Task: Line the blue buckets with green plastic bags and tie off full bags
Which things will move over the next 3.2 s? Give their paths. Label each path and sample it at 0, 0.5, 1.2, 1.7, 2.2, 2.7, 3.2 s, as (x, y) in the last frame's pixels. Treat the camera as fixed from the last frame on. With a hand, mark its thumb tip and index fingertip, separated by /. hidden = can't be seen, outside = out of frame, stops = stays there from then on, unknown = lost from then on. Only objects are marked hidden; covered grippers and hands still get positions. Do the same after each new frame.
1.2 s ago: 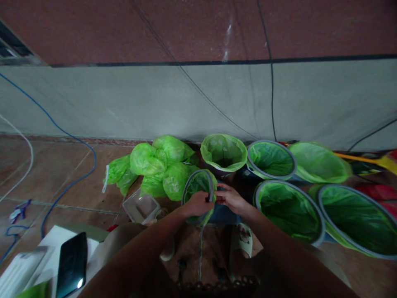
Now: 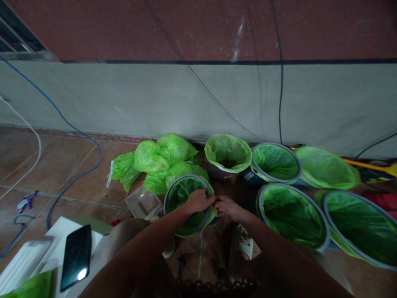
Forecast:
blue bucket with green liner and gray rim: (189, 205) (190, 210) (195, 226) (196, 208) (196, 211) (197, 216) (197, 219)
left hand: (213, 197)/(206, 197) (215, 225)/(213, 221) (212, 194)/(210, 205) (215, 215)/(211, 219) (219, 210)/(210, 213) (221, 219)/(217, 222) (217, 198)/(209, 208)
right hand: (213, 208)/(212, 204) (213, 202)/(214, 199) (214, 205)/(212, 201) (214, 199)/(213, 192) (218, 209)/(214, 202) (214, 194)/(215, 196) (217, 205)/(214, 202)

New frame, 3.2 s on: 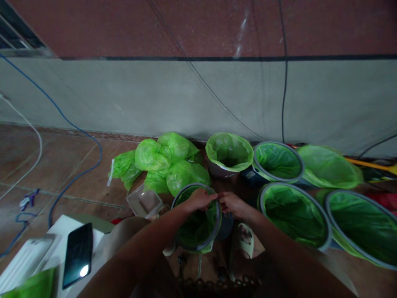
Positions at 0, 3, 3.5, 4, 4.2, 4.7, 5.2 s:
blue bucket with green liner and gray rim: (198, 218) (217, 202) (217, 204) (217, 203) (221, 203) (223, 198) (223, 198)
gray plastic bucket ring: (295, 217) (295, 217) (295, 217) (295, 217) (295, 217) (294, 213) (316, 197)
left hand: (219, 197)/(211, 207) (192, 190)/(193, 188) (195, 190)/(194, 190) (199, 189)/(192, 186) (213, 186)/(211, 181) (265, 222)/(262, 222) unknown
right hand: (219, 204)/(215, 201) (247, 198)/(244, 198) (246, 197)/(243, 198) (243, 193)/(247, 190) (290, 191)/(290, 184) (336, 230)/(335, 227) (340, 225)/(335, 230)

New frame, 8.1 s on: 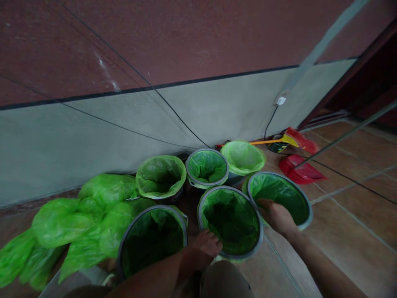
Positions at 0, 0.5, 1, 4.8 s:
gray plastic bucket ring: (230, 223) (223, 227) stops
right hand: (257, 207)/(254, 203) (197, 186)/(198, 184) (198, 178)/(199, 177) (182, 217)/(185, 216)

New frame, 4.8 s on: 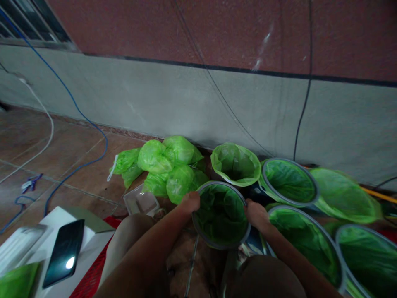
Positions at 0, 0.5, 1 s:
left hand: (197, 204)/(198, 203) (195, 199)/(193, 191) (84, 287)/(89, 279)
right hand: (246, 206)/(246, 208) (259, 208)/(255, 204) (171, 276)/(176, 260)

